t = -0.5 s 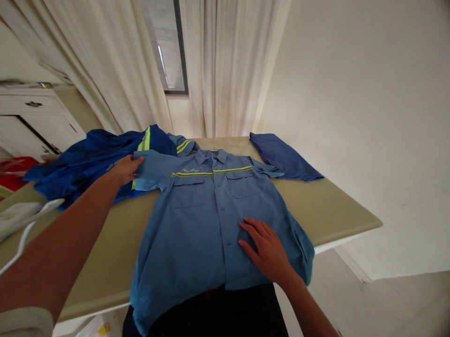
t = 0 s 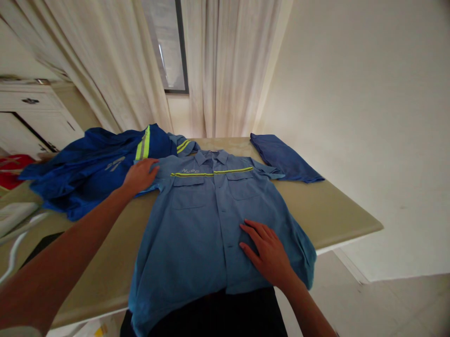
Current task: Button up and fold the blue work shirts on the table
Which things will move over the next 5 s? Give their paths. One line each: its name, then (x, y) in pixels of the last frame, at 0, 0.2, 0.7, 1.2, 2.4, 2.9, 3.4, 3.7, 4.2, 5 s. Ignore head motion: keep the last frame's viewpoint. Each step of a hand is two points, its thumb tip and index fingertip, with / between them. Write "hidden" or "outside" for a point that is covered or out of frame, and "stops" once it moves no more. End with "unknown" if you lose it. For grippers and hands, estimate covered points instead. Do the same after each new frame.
left hand: (156, 168)/(156, 161) (161, 179)/(160, 170) (215, 187)/(213, 177) (214, 188)/(212, 177) (214, 188)/(212, 177) (214, 187)/(213, 177) (214, 187)/(212, 175) (214, 183)/(212, 172) (220, 186)/(221, 181) (214, 185)/(218, 185)
right hand: (243, 242)/(239, 226) (244, 243)/(239, 226) (266, 186)/(267, 182) (262, 170)/(262, 170) (275, 158)/(278, 163) (279, 160)/(281, 158) (221, 197)/(223, 181) (221, 190)/(222, 176) (223, 181)/(226, 174) (221, 184)/(219, 181)

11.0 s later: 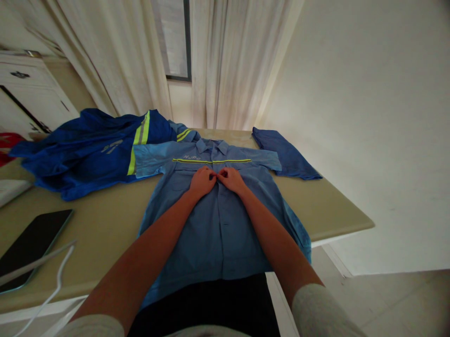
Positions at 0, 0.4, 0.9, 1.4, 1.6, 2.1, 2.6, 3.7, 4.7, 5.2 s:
left hand: (214, 176)/(216, 176) (215, 177)/(216, 178) (216, 174)/(218, 173) (215, 176)/(218, 173) (219, 176)/(218, 174) (215, 177)/(217, 173) (215, 174)/(217, 172) (217, 176)/(218, 174) (223, 196)/(225, 198) (220, 198)/(224, 196)
right hand: (217, 175)/(218, 177) (217, 179)/(218, 178) (218, 175)/(219, 174) (218, 173)/(219, 175) (219, 173)/(220, 175) (218, 175)/(219, 175) (219, 175)/(219, 175) (224, 167)/(226, 173) (227, 192)/(228, 190) (225, 194)/(227, 194)

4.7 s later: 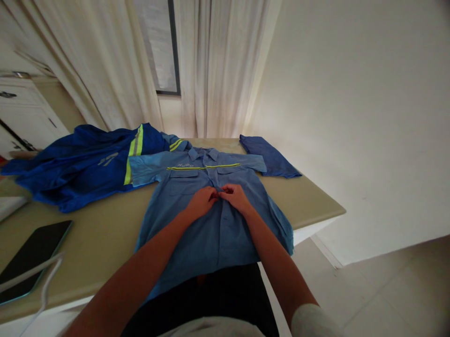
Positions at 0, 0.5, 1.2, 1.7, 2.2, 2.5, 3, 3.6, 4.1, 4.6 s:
left hand: (215, 197)/(217, 198) (213, 199)/(216, 197) (213, 196)/(215, 196) (215, 195)/(214, 191) (212, 196)/(211, 190) (212, 196)/(211, 191) (215, 196)/(216, 193) (215, 196)/(214, 191) (211, 192)/(212, 192) (220, 219)/(221, 219)
right hand: (218, 193)/(219, 191) (217, 195)/(219, 195) (218, 194)/(216, 196) (215, 198)/(215, 196) (216, 196)/(214, 194) (214, 195)/(215, 195) (215, 191)/(217, 195) (216, 190)/(216, 194) (215, 196)/(221, 201) (227, 220)/(226, 215)

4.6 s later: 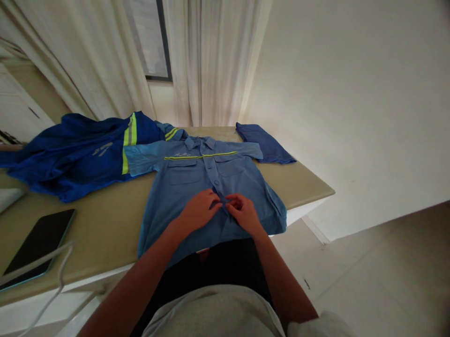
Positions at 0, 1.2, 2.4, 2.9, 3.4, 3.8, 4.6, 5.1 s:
right hand: (226, 203)/(225, 199) (228, 208)/(225, 209) (227, 210)/(224, 210) (225, 209)/(223, 209) (221, 212)/(221, 211) stops

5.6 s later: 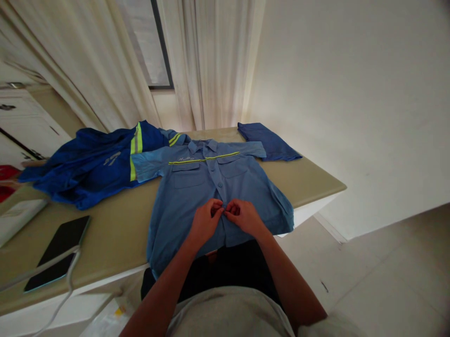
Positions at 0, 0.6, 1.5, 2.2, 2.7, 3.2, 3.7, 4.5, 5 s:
light blue short-sleeved work shirt: (219, 187) (218, 187) (217, 187) (218, 186) (218, 192) (218, 193) stops
left hand: (223, 209)/(224, 206) (223, 209)/(223, 205) (222, 212)/(227, 212) (221, 219)/(225, 217) (161, 256)/(164, 239) (157, 189)/(154, 185) (148, 179)/(132, 173) (152, 175)/(145, 177) (174, 163)/(174, 158)
right hand: (225, 214)/(227, 214) (227, 210)/(225, 211) (229, 208)/(228, 210) (244, 200)/(241, 198) (290, 201)/(287, 202) (268, 175)/(270, 174) (208, 155)/(210, 152) (215, 151)/(219, 147) (216, 152)/(219, 145)

